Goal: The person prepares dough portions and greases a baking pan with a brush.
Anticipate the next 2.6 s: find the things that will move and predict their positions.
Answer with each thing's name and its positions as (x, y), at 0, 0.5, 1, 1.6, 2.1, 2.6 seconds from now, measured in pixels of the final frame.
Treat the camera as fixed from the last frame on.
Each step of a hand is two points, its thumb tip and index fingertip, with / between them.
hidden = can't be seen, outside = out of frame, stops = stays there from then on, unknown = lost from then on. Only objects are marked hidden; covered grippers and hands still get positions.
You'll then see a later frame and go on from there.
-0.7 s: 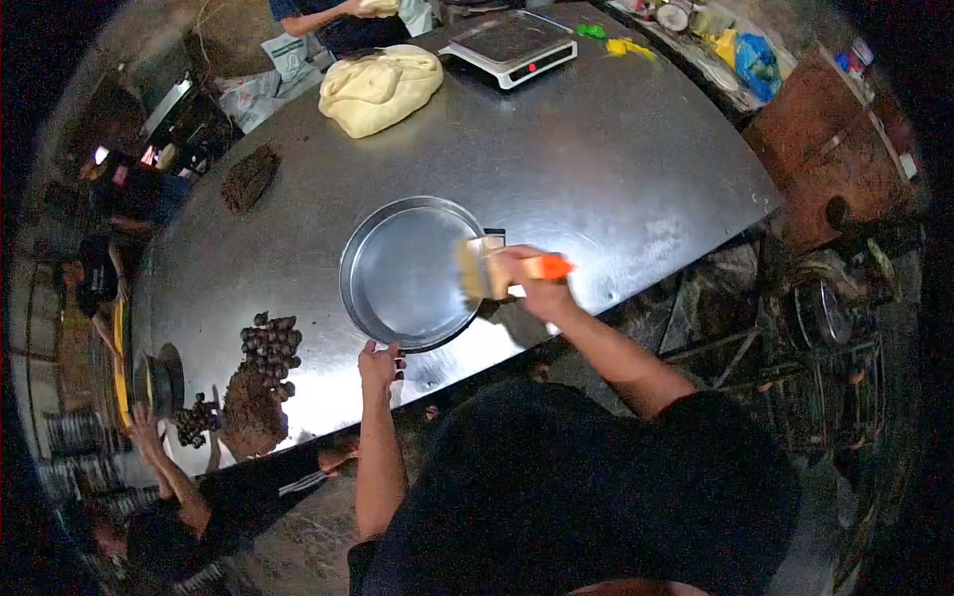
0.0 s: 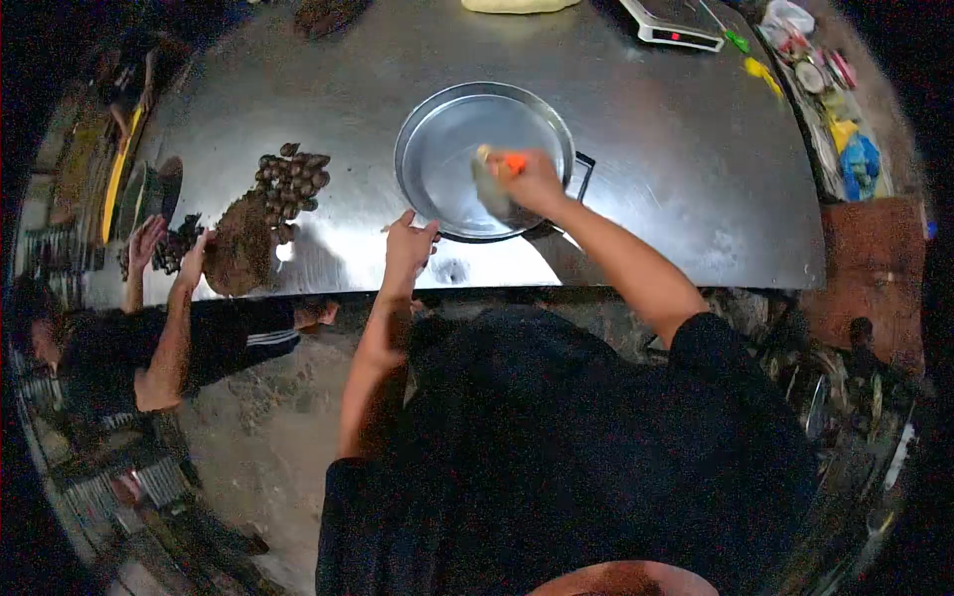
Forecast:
orange-handled pastry brush: (499, 174) (488, 115) (491, 157) (518, 160) (496, 92) (479, 87)
left hand: (437, 223)/(412, 213) (435, 224)/(400, 197) (429, 223)/(391, 199) (426, 221)/(386, 199) (425, 223)/(397, 198) (423, 221)/(395, 196)
right hand: (495, 164)/(497, 161) (488, 102)/(490, 110) (475, 156)/(479, 151) (502, 162)/(506, 156) (485, 85)/(490, 88) (462, 81)/(475, 85)

